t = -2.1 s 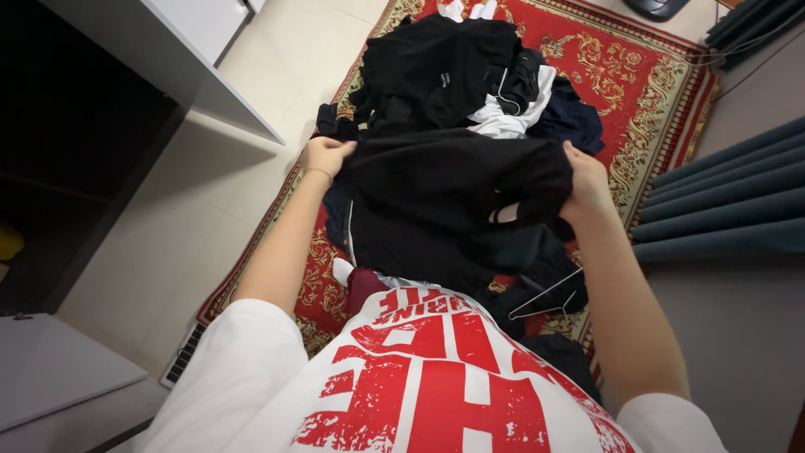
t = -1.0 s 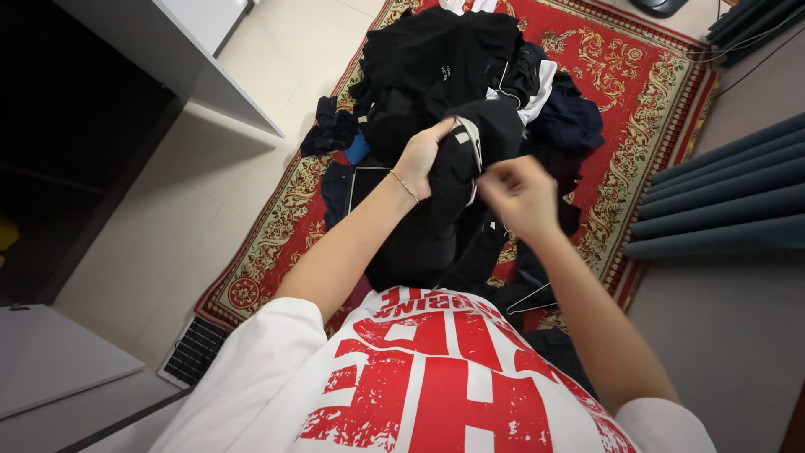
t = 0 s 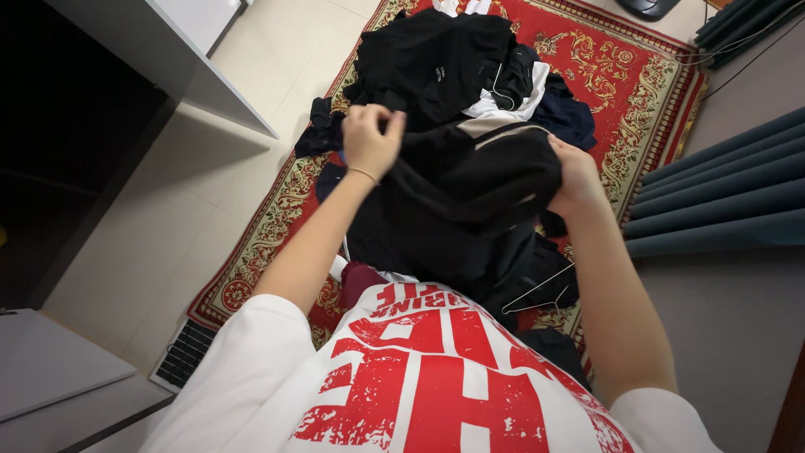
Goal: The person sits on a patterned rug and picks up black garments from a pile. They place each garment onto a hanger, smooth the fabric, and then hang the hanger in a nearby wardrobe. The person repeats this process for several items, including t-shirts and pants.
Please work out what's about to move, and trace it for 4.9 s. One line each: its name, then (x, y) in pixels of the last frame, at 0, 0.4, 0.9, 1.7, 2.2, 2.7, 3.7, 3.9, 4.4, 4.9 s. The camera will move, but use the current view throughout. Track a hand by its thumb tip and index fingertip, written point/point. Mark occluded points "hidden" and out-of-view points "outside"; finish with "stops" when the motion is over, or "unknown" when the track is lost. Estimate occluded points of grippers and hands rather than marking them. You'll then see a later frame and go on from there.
black garment with beige trim: (475, 189) (503, 196) (492, 190) (499, 179) (495, 195) (472, 178) (471, 194) (477, 200) (481, 194) (460, 193)
left hand: (401, 114)/(388, 117) (484, 174)/(485, 167) (475, 100)/(480, 114) (498, 202)/(498, 206) (497, 217)/(482, 203) (449, 121)/(480, 133) (461, 149)/(476, 158) (461, 142)/(490, 153) (485, 190)/(491, 184) (414, 118)/(420, 129)
right hand: (548, 136)/(529, 130) (522, 142)/(503, 138) (543, 190)/(555, 181) (535, 132)/(517, 130) (528, 148)/(528, 142) (491, 190)/(506, 174) (468, 220)/(475, 227) (532, 206)/(516, 204) (499, 197)/(497, 161) (561, 180)/(548, 194)

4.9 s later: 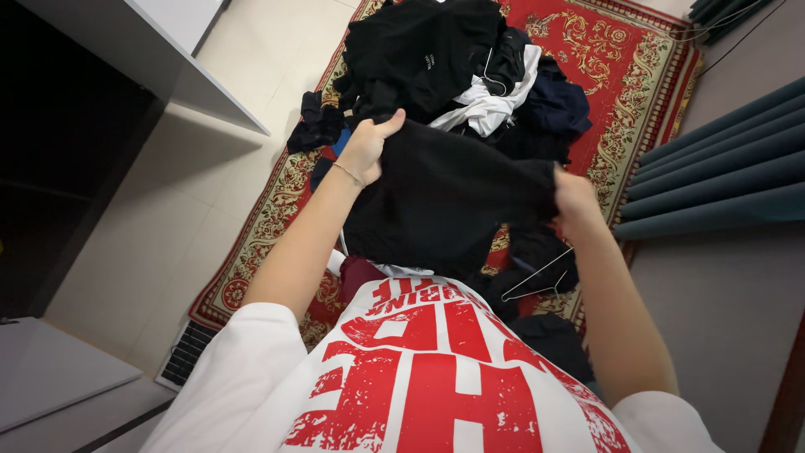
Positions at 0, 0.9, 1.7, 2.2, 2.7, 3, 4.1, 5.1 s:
black garment with beige trim: (453, 186) (462, 163) (476, 173) (489, 196) (465, 176) (467, 169) (458, 178) (441, 153)
left hand: (402, 112)/(408, 123) (403, 93)/(424, 100) (441, 206)/(434, 193) (474, 160)/(488, 154) (461, 136)/(481, 145) (457, 133)/(481, 141) (385, 111)/(403, 129) (370, 88)/(392, 103)
right hand: (556, 168)/(543, 183) (588, 135)/(593, 137) (504, 111)/(506, 110) (523, 113)/(523, 102) (499, 203)/(477, 195) (465, 210)/(459, 206) (558, 173)/(544, 173) (586, 150)/(578, 133)

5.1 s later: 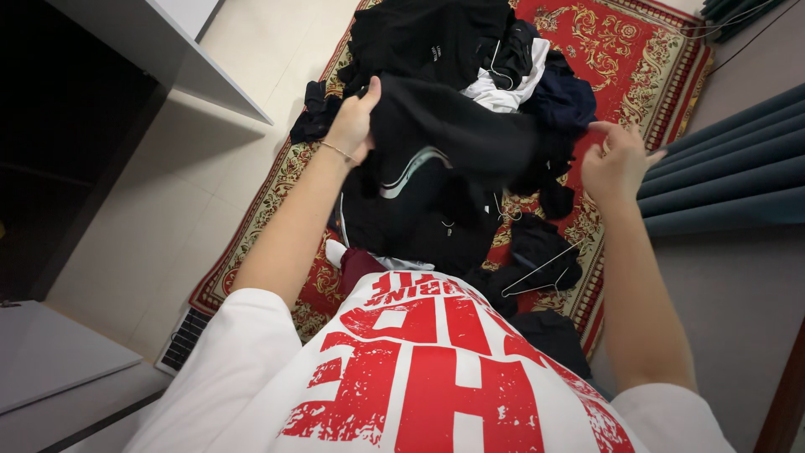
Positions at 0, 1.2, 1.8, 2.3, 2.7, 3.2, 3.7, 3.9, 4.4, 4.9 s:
black garment with beige trim: (447, 145) (458, 183) (467, 187) (463, 187) (450, 188) (399, 228) (416, 209) (419, 197) (424, 183) (416, 189)
left hand: (375, 76)/(397, 92) (401, 124)/(411, 131) (437, 202)/(432, 198) (404, 131)/(409, 130) (381, 143)/(382, 146) (344, 195)/(347, 196) (373, 177)/(372, 175) (375, 172)/(374, 173) (378, 145)/(381, 143) (388, 132)/(394, 132)
right hand: (594, 145)/(587, 128) (518, 172)/(514, 174) (504, 157)/(498, 140) (560, 169)/(554, 163) (538, 169)/(529, 155) (447, 264)/(444, 264) (472, 214)/(474, 201) (472, 212)/(475, 201) (479, 193)/(485, 193) (457, 225)/(469, 219)

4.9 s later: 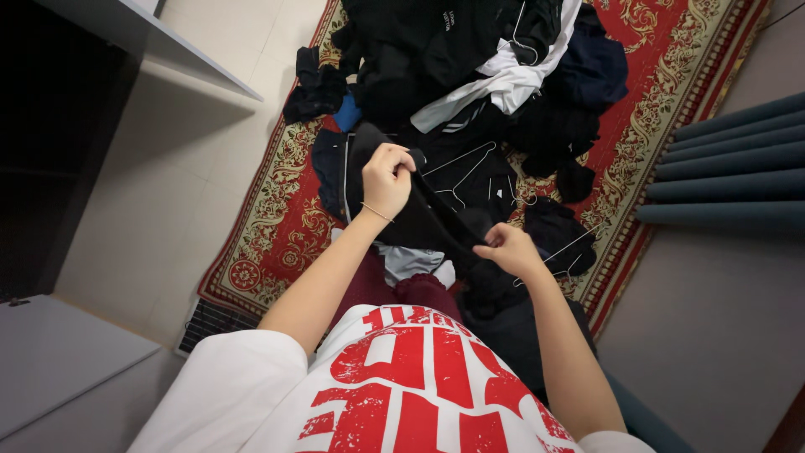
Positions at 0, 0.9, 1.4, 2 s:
black garment with beige trim: (434, 220) (438, 231) (456, 217) (451, 202)
left hand: (403, 162)/(409, 165) (450, 209)/(456, 178) (407, 194)/(407, 185) (390, 146)/(381, 145)
right hand: (478, 251)/(491, 243) (454, 194)/(457, 182) (514, 180)/(517, 174) (550, 184)/(555, 184)

